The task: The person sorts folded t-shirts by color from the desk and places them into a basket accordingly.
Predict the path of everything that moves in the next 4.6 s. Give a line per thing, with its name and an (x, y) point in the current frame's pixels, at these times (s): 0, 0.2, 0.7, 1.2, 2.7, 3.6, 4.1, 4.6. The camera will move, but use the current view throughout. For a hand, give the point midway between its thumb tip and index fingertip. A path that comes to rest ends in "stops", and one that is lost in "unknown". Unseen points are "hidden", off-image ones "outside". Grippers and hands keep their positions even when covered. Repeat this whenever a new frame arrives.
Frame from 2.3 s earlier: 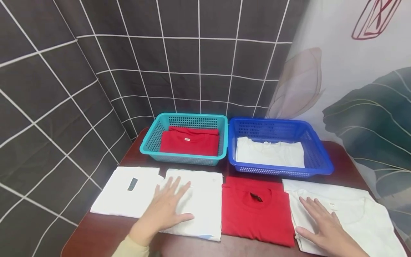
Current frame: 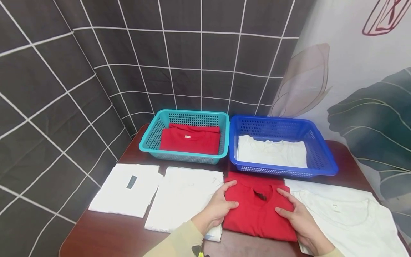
folded red t-shirt with black neck label: (258, 208) (258, 206) (251, 204) (231, 179) (189, 131) (191, 140) stops
left hand: (241, 194) (241, 192) (230, 188) (209, 165) (176, 120) (173, 125) (174, 152) (184, 199)
right hand: (279, 199) (280, 199) (277, 195) (256, 170) (209, 123) (208, 127) (220, 160) (201, 206)

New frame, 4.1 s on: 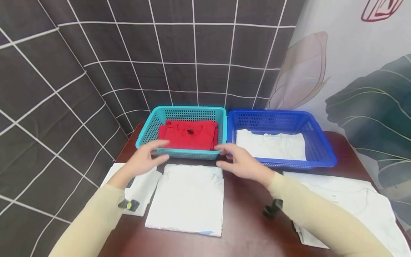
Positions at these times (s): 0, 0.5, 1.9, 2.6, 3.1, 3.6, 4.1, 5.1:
folded white t-shirt with blue corner print: (187, 198) (188, 204) (211, 206) (235, 208) (234, 206) (234, 207) (234, 207) (241, 206)
left hand: (170, 150) (183, 197) unknown
right hand: (217, 156) (200, 203) (222, 205) (246, 205) (272, 196) (270, 196) (258, 198) (270, 194)

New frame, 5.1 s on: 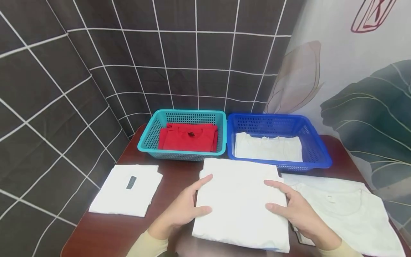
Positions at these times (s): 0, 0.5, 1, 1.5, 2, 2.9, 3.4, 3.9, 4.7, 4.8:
folded white t-shirt with blue corner print: (241, 203) (258, 164) (269, 137) (275, 136) (273, 137) (268, 143) stops
large folded plain white t-shirt: (338, 214) (338, 214) (338, 214) (338, 214) (338, 214) (338, 214) (338, 214) (338, 214) (338, 214) (320, 206)
left hand: (216, 192) (233, 154) (249, 127) (255, 126) (255, 130) (252, 128) (250, 127) (270, 162) (315, 222) (315, 223)
right hand: (268, 192) (287, 154) (297, 128) (299, 125) (296, 127) (291, 134) (308, 133) (356, 159) (344, 188) (339, 190)

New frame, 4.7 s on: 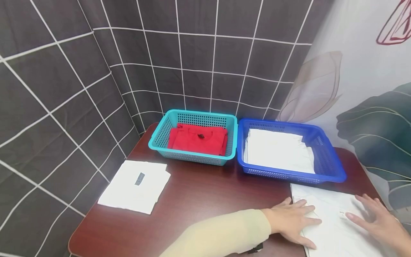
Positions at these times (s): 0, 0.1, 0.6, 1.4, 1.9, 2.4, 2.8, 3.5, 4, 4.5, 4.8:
large folded plain white t-shirt: (343, 223) (343, 223) (341, 223) (318, 222) (291, 221) (264, 215) (245, 209) (233, 206) (226, 204) stops
left hand: (325, 237) (326, 239) (324, 241) (291, 233) (262, 231) (236, 226) (216, 220) unknown
right hand: (358, 204) (353, 206) (344, 208) (316, 203) (287, 202) (262, 197) (242, 192) unknown

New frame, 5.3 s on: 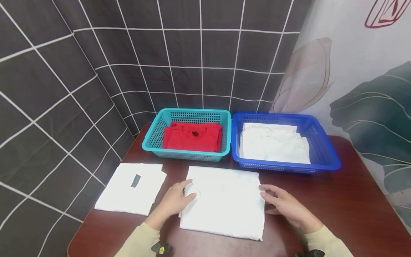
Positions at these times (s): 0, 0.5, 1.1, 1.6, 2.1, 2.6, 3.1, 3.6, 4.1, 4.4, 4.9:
large folded plain white t-shirt: (223, 202) (222, 203) (224, 202) (224, 202) (227, 205) (241, 198) (258, 169) (271, 144) (277, 137) (281, 135) (282, 137)
left hand: (195, 188) (200, 186) (202, 188) (202, 189) (203, 191) (212, 182) (231, 154) (246, 131) (255, 121) (258, 119) (261, 126)
right hand: (263, 191) (254, 191) (249, 189) (250, 190) (255, 193) (272, 183) (290, 158) (305, 134) (309, 125) (311, 121) (307, 125)

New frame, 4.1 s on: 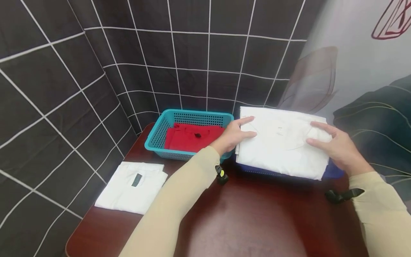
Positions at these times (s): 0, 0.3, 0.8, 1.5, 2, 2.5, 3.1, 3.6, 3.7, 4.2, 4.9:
small folded white t-shirt with dark label: (132, 187) (132, 187) (132, 187) (132, 187) (132, 187) (132, 187) (132, 187) (132, 188) (132, 188) (139, 190) (169, 194)
left hand: (259, 125) (262, 124) (264, 131) (257, 131) (233, 132) (186, 166) (147, 177) (140, 180) (140, 181) (147, 184) (177, 186)
right hand: (314, 131) (315, 128) (310, 132) (310, 135) (321, 140) (298, 178) (240, 204) (214, 203) (210, 202) (199, 199) (196, 192)

